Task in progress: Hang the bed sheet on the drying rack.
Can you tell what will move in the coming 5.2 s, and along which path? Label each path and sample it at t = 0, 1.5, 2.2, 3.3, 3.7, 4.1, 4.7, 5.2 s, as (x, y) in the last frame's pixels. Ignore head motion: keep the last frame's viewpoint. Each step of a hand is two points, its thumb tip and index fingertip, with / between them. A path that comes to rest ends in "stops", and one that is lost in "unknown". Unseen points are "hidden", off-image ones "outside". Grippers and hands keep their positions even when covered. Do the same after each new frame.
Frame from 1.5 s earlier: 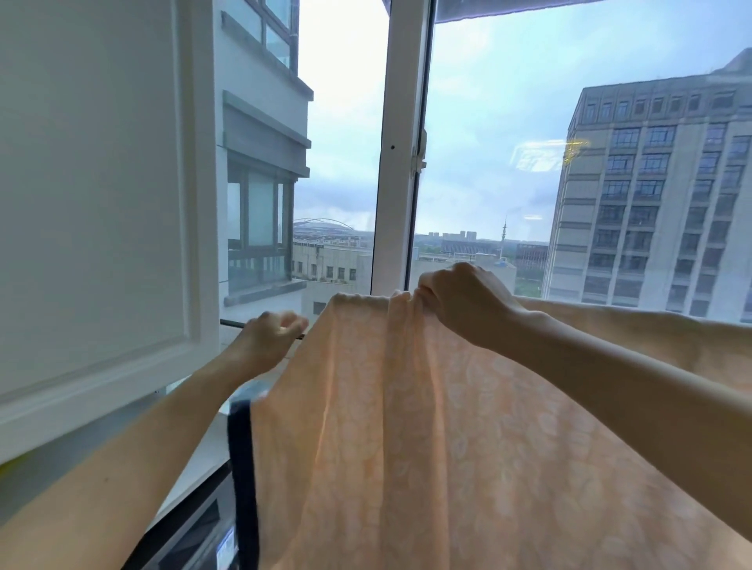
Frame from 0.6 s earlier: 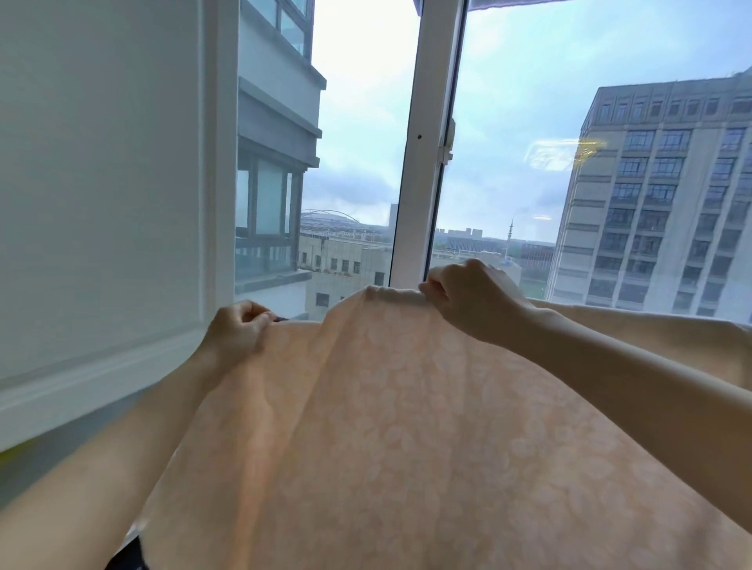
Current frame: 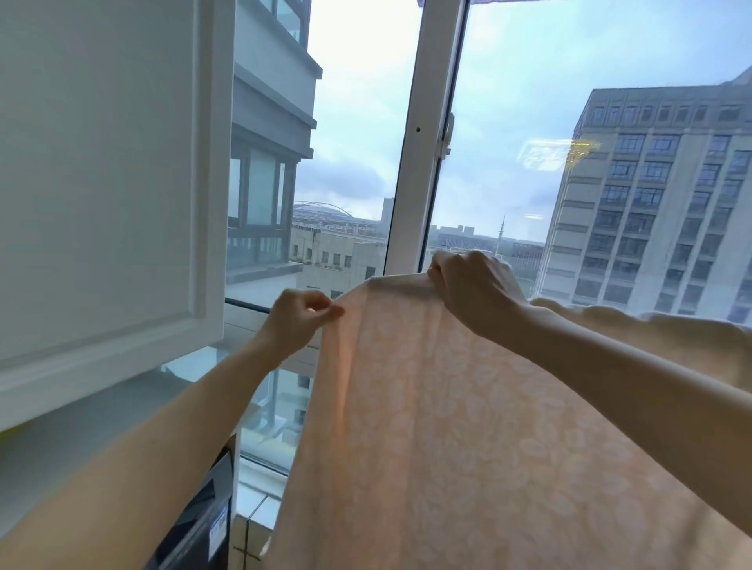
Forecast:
peach patterned bed sheet: (493, 441) (677, 491) outside outside outside outside outside outside
left hand: (346, 310)/(340, 316) (544, 298)/(521, 318) (681, 322)/(650, 316) outside/(707, 332) outside/(716, 336) outside/(690, 317) outside outside
right hand: (441, 265)/(445, 281) (643, 321)/(633, 316) outside outside outside outside outside outside

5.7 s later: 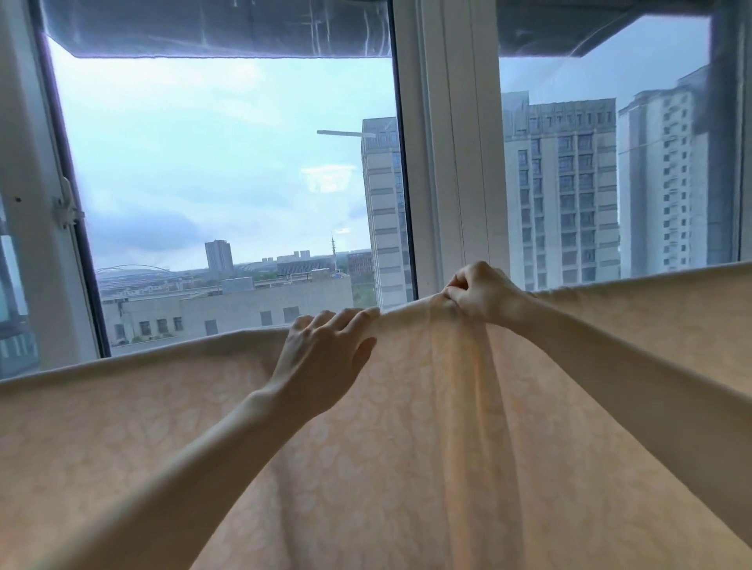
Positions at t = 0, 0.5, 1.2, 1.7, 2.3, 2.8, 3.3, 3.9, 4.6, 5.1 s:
peach patterned bed sheet: (399, 447) (440, 432) (496, 436) (515, 430) (535, 414) (568, 416) (580, 395) (655, 389) (696, 385) (707, 381)
left hand: (373, 335)/(376, 308) (409, 311)/(400, 317) (410, 303)/(402, 327) (477, 307)/(464, 299) (477, 307)/(462, 304) (551, 308)/(533, 294) (534, 297)/(513, 303) (634, 299)/(600, 290) (626, 292)/(595, 292) (649, 286)/(608, 293)
right hand: (447, 287)/(449, 298) (474, 289)/(477, 315) (497, 285)/(491, 298) (529, 278)/(526, 281) (560, 276)/(555, 275) (598, 276)/(590, 273) (606, 260)/(602, 258) (653, 258)/(645, 258) (684, 259)/(674, 259) (733, 246)/(729, 254)

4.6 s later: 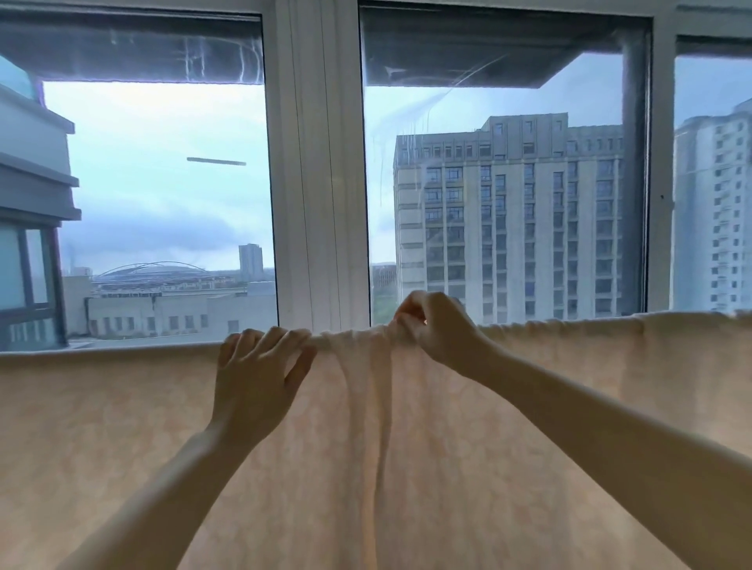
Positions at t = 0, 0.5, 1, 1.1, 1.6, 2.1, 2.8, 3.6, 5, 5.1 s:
peach patterned bed sheet: (364, 452) (386, 449) (392, 455) (397, 460) (416, 461) (431, 438) (482, 433) (556, 422) (594, 423) (593, 419)
left hand: (309, 347)/(303, 342) (327, 342)/(318, 345) (382, 335)/(376, 336) (375, 336)/(374, 335) (362, 338)/(359, 330) (416, 340)/(417, 324) (484, 325)/(471, 341) (530, 329)/(509, 310) (577, 341)/(540, 326) (584, 337)/(547, 325)
right hand: (401, 315)/(395, 315) (476, 305)/(476, 313) (472, 315)/(468, 317) (471, 316)/(466, 314) (468, 319)/(459, 317) (492, 310)/(482, 309) (504, 309)/(500, 309) (589, 286)/(584, 290) (662, 280)/(654, 282) (691, 275)/(682, 279)

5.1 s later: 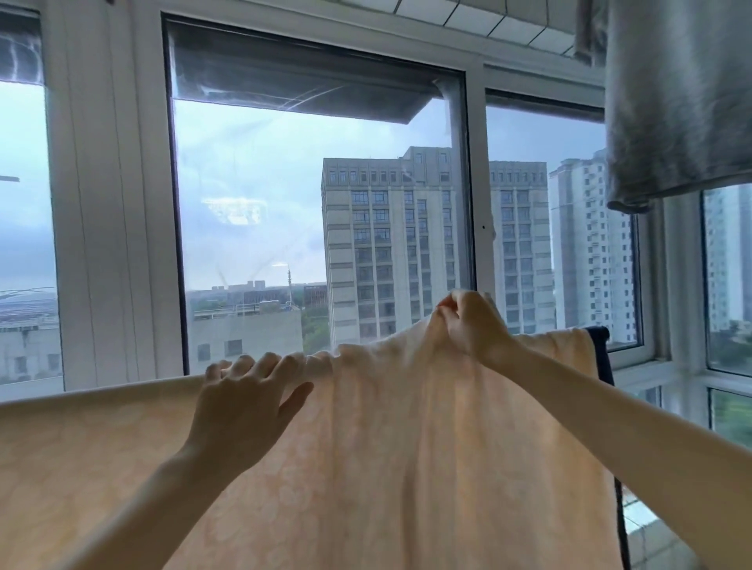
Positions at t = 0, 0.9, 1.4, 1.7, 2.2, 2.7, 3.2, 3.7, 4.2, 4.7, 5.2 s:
peach patterned bed sheet: (329, 470) (369, 466) (371, 472) (401, 464) (450, 470) (455, 479) (463, 476) (462, 480) (492, 453) (516, 454) (509, 443)
left hand: (311, 382)/(296, 367) (351, 390)/(330, 358) (350, 379)/(328, 359) (379, 374)/(358, 350) (455, 377)/(427, 346) (459, 378)/(427, 345) (466, 378)/(431, 347) (458, 372)/(428, 345) (516, 359)/(489, 341) (536, 350)/(513, 344) (526, 343)/(503, 346)
right hand: (440, 307)/(438, 310) (415, 335)/(412, 325) (436, 339)/(433, 337) (459, 319)/(453, 317) (506, 320)/(496, 319) (514, 322)/(508, 326) (529, 320)/(516, 314) (530, 319)/(529, 334) (555, 314)/(547, 321) (578, 329)/(567, 325) (583, 311)/(574, 318)

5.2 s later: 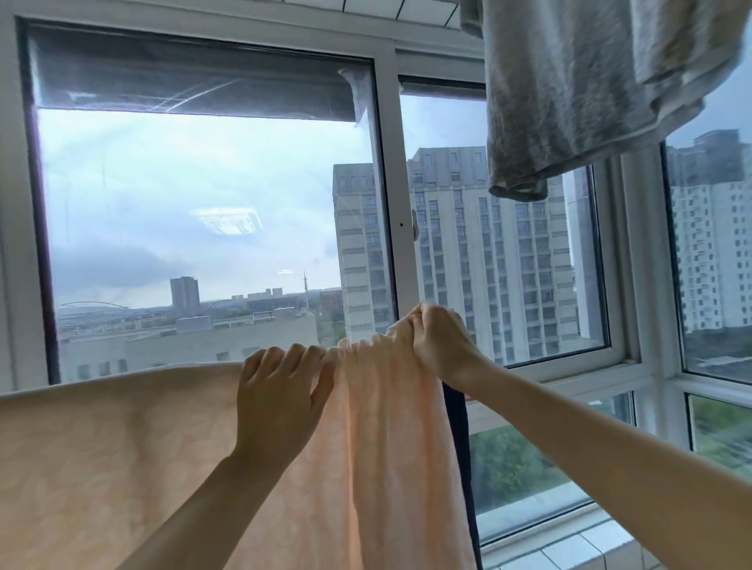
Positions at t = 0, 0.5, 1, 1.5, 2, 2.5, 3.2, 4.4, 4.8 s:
peach patterned bed sheet: (288, 482) (306, 465) (282, 485) (292, 482) (280, 507) (289, 497) (247, 523) outside outside
left hand: (329, 359)/(316, 362) (323, 357)/(316, 361) (320, 355)/(311, 361) (330, 357)/(321, 360) (326, 353)/(322, 349) (325, 328)/(325, 325) (307, 357)/(317, 341) outside outside
right hand: (418, 317)/(412, 326) (460, 334)/(448, 331) (402, 332)/(397, 331) (432, 312)/(428, 314) (425, 368)/(430, 366) (457, 315)/(445, 324) (355, 346)/(354, 347) (124, 366)/(131, 378) (106, 385)/(118, 394)

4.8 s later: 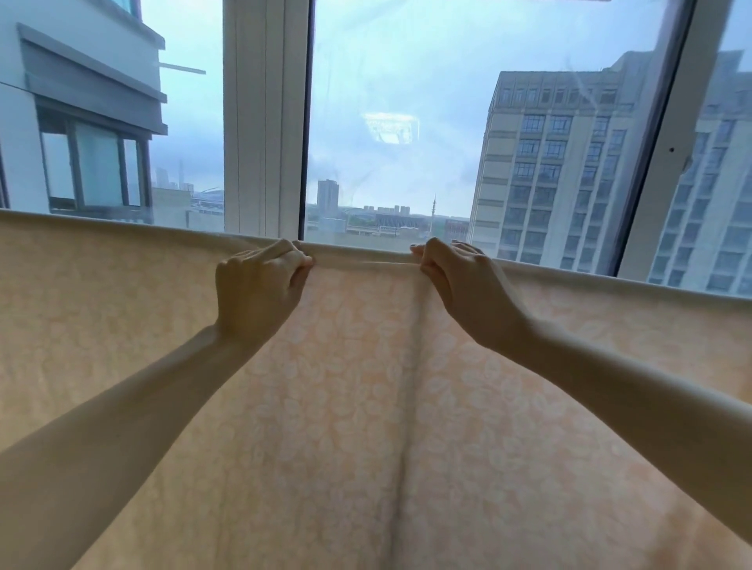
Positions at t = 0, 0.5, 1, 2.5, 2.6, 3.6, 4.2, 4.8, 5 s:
peach patterned bed sheet: (353, 411) (361, 399) (362, 381) (393, 388) (395, 383) (252, 364) (145, 349) (150, 352) (143, 354)
left hand: (317, 256)/(308, 260) (318, 310)/(318, 308) (305, 249)/(302, 236) (313, 241)/(315, 247) (315, 242)/(316, 249) (239, 239)/(246, 234) (91, 227)/(101, 226) (110, 273)/(116, 270) (109, 267)/(114, 266)
right hand: (424, 260)/(429, 271) (422, 303)/(418, 297) (476, 267)/(479, 260) (664, 286)/(636, 275) (668, 273)/(644, 258) (287, 254)/(297, 230) (230, 239)/(239, 243) (246, 264)/(246, 263) (224, 260)/(222, 247)

